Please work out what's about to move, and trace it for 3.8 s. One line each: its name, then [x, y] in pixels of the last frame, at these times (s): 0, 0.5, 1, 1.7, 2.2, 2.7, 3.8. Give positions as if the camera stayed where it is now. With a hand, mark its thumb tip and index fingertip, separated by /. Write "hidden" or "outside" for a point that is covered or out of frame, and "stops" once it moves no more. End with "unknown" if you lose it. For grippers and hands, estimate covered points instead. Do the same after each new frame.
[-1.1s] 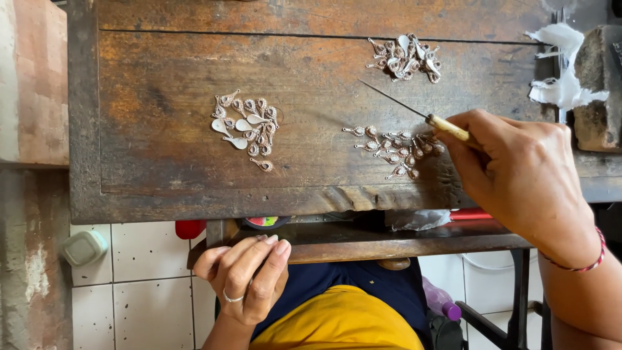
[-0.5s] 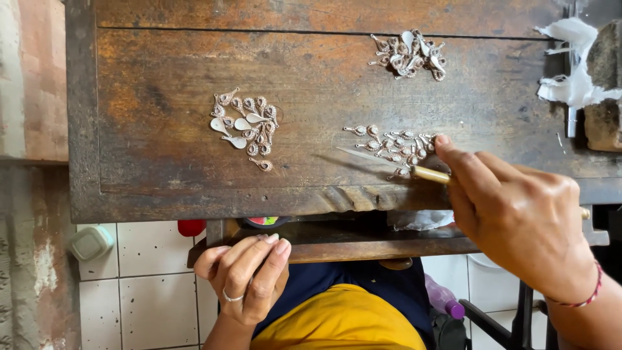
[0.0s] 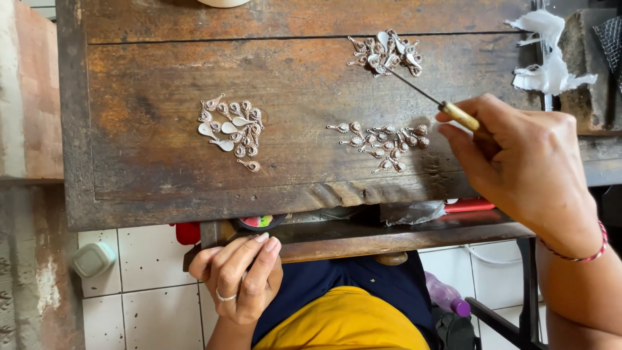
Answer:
thin metal file with a pale wooden handle: [460, 117] [443, 115] [423, 114] [462, 111] [419, 154] [477, 288] [481, 89]
small silver teardrop pendant: [419, 129] [430, 123] [430, 128] [434, 129] [434, 132] stops
left hand: [271, 240]/[276, 245] [277, 243]/[276, 242] [277, 242]/[276, 244] [276, 242]/[276, 244] [276, 241]/[275, 243] [248, 282]/[246, 284] [361, 187]/[369, 179]
right hand: [447, 128]/[453, 124] [442, 124]/[483, 141] [446, 119]/[473, 132] [447, 128]/[471, 138] [444, 144]/[444, 135] [453, 285]/[427, 286] [493, 120]/[488, 103]

